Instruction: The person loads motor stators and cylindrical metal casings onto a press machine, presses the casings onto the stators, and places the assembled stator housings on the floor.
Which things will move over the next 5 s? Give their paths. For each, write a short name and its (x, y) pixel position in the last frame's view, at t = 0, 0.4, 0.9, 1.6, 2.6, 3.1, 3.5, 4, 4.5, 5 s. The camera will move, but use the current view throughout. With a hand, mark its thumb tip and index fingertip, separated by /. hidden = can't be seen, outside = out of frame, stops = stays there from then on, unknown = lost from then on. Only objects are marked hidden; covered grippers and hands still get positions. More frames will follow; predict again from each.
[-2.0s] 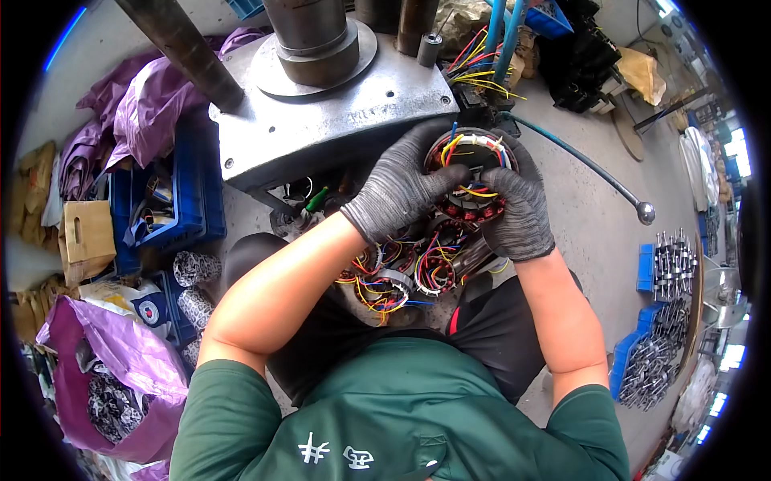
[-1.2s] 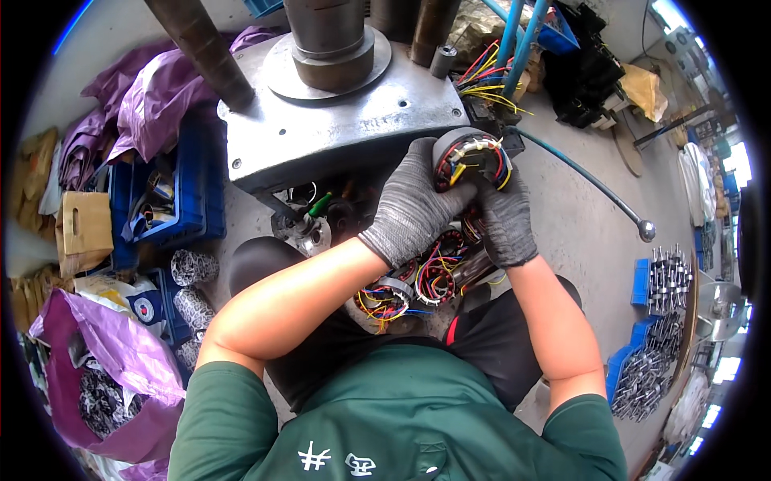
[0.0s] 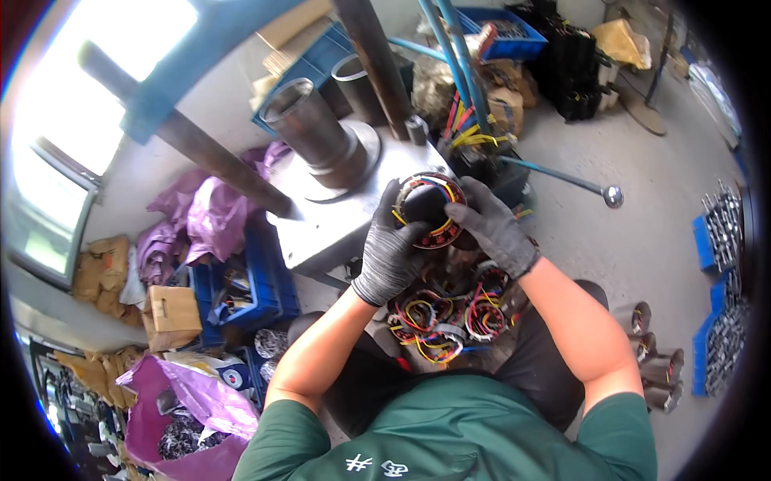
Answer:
wound motor stator with colored wires: (429, 210) (273, 74) (281, 89) (261, 94) (284, 85) stops
shiny cylindrical metal casing: (513, 296) (513, 296) (513, 296) (513, 296) (513, 296) (513, 296) (513, 296) (514, 296) (513, 290) (469, 260)
left hand: (441, 249)/(435, 219) (280, 82)/(271, 72) (296, 108)/(284, 97) (266, 103)/(255, 93) (289, 111)/(277, 97) (344, 396)/(339, 396) (296, 393)/(295, 398) (252, 298)/(251, 289) (443, 295)/(440, 271) (458, 299)/(453, 278)
right hand: (448, 211)/(456, 181) (434, 278)/(429, 247) (444, 288)/(439, 258) (444, 298)/(437, 272) (469, 285)/(456, 257) (518, 280)/(503, 273) (517, 269)/(511, 255) (518, 285)/(528, 275) (516, 278)/(511, 264) (489, 293)/(492, 277)

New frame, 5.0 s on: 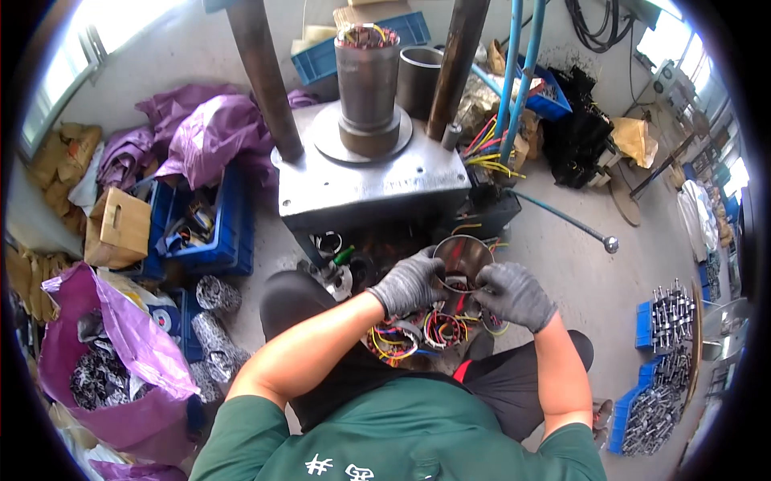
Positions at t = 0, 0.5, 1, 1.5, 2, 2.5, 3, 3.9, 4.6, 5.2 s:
shiny cylindrical metal casing: (463, 263) (418, 204) (297, 50) (317, 20) (362, 5) (366, 8) (361, 15) stops
blue press lever with ball knob: (564, 216) (552, 200) (546, 170) (550, 175) (551, 178) (555, 185) (555, 192) (535, 231) (540, 218) (533, 219)
left hand: (442, 296)/(442, 276) (389, 237)/(379, 227) (259, 71)/(254, 75) (275, 4)/(272, 17) outside outside (328, 14)/(292, 8) (373, 146)/(347, 121) stops
right hand: (480, 296)/(484, 282) (592, 212)/(602, 199) (584, 141)/(615, 128) (586, 140)/(613, 128) (593, 141)/(606, 130) (595, 146)/(596, 138) (591, 164)/(590, 152) (550, 292)/(560, 295) (575, 268)/(568, 263) (569, 273)/(563, 255)

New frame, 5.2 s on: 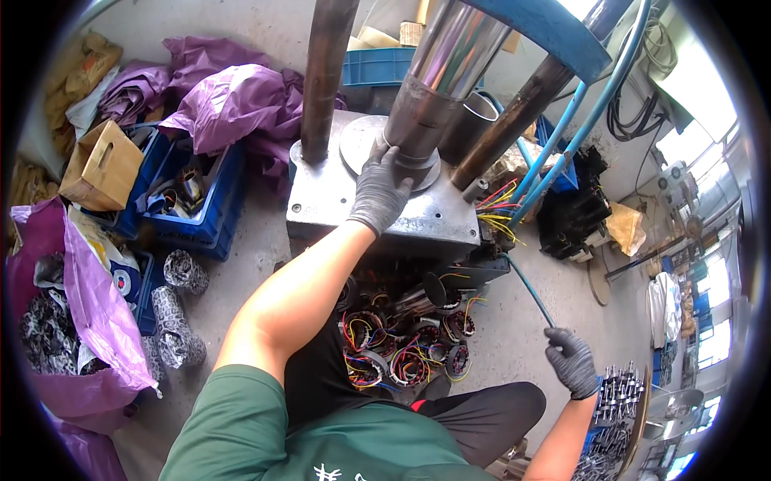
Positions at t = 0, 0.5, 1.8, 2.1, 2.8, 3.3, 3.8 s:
blue press lever with ball knob: (532, 293) (567, 262) (533, 300) (534, 302) (534, 301) (536, 290) (536, 296)
right hand: (552, 351)/(552, 334) (616, 237)/(628, 216) (540, 363)/(538, 359) (539, 360)/(542, 359) (540, 357)/(546, 358) (560, 344)/(555, 330) (552, 354)/(546, 346)

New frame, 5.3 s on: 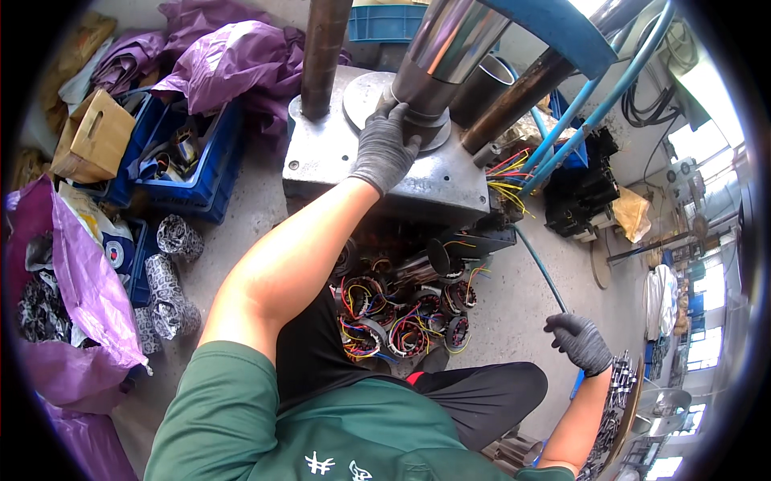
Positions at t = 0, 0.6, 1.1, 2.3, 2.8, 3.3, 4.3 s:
blue press lever with ball knob: (543, 271) (543, 268) (544, 264) (579, 212) (580, 215) (572, 219) (544, 251)
left hand: (412, 138)/(402, 103) (413, 137)/(403, 102) (412, 137)/(402, 103) (401, 177)/(396, 167) (405, 186)/(398, 176) (407, 182)/(400, 171) (471, 156)/(475, 164)
right hand: (561, 329)/(553, 319) (562, 328)/(555, 317) (569, 319)/(564, 306) (642, 160)/(640, 162) (634, 170)/(650, 161) (630, 175)/(637, 179) (494, 25)/(504, 4)

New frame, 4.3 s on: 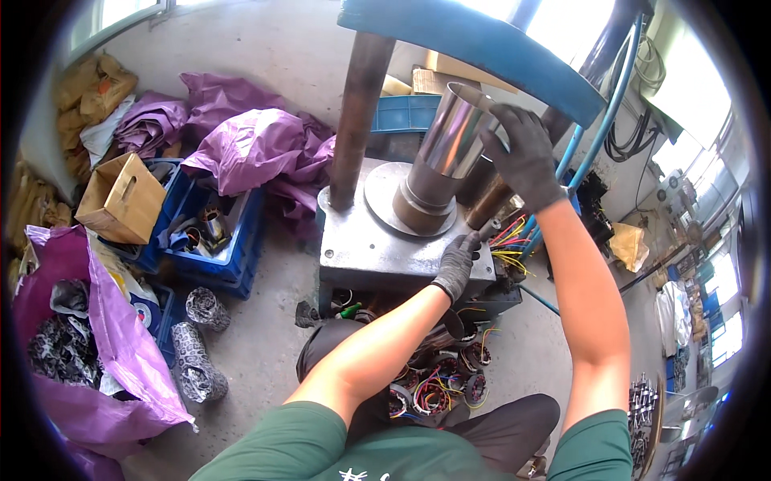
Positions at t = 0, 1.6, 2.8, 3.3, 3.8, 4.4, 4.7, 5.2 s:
shiny cylindrical metal casing: (458, 132) (431, 276) (423, 259) (420, 270) (437, 310) (466, 326) (465, 329) (464, 332)
dull steel cylindrical press sleeve: (431, 184) (437, 230) (444, 219) (441, 227) (452, 252) (470, 265) stops
left hand: (474, 234)/(478, 240) (443, 213)/(441, 208) (443, 192)/(427, 181) (454, 199)/(431, 192) (469, 211)/(446, 206) (480, 215)/(460, 214) stops
right hand: (488, 129)/(494, 108) (468, 317)/(461, 308) (481, 300)/(467, 305) (463, 311)/(452, 312) (472, 341)/(465, 335) (498, 351)/(482, 331) (494, 353)/(484, 340) (482, 357)/(473, 341)

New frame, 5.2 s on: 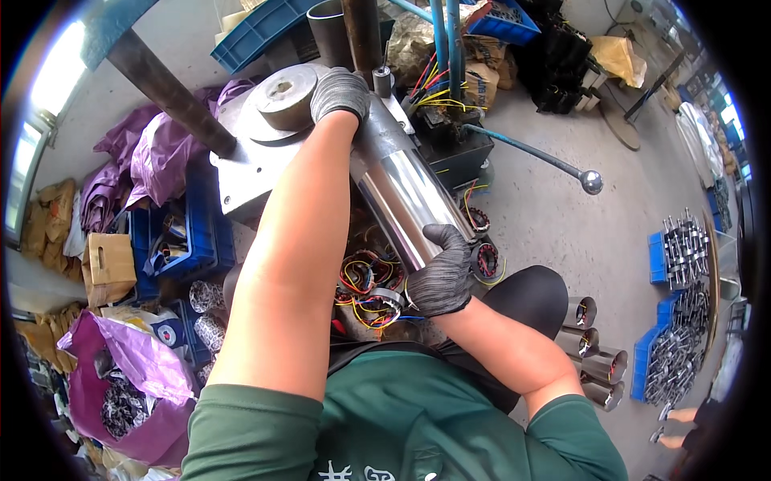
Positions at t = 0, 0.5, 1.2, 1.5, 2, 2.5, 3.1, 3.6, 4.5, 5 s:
shiny cylindrical metal casing: (413, 208) (410, 209) (400, 208) (402, 196) (403, 186) (401, 194) (414, 197) (392, 189) (342, 166) (388, 176)
dull steel cylindrical press sleeve: (375, 136) (371, 133) (365, 132) (362, 125) (372, 118) (368, 119) (369, 124) (333, 121) (328, 111) hidden
left hand: (355, 72)/(341, 85) (357, 73)/(344, 81) (340, 71)/(327, 77) (352, 78)/(345, 76) (372, 73)/(349, 80) (371, 68)/(351, 71) (345, 62)/(333, 75) (286, 94)/(292, 99) (313, 73)/(311, 76) unknown
right hand: (418, 237)/(410, 219) (405, 257)/(414, 231) (410, 231)/(399, 223) (385, 241)/(385, 224) (411, 222)/(402, 213) (412, 234)/(408, 219) (411, 239)/(408, 237) (456, 175)/(410, 168) (383, 184)/(372, 188) (377, 204)/(376, 201)

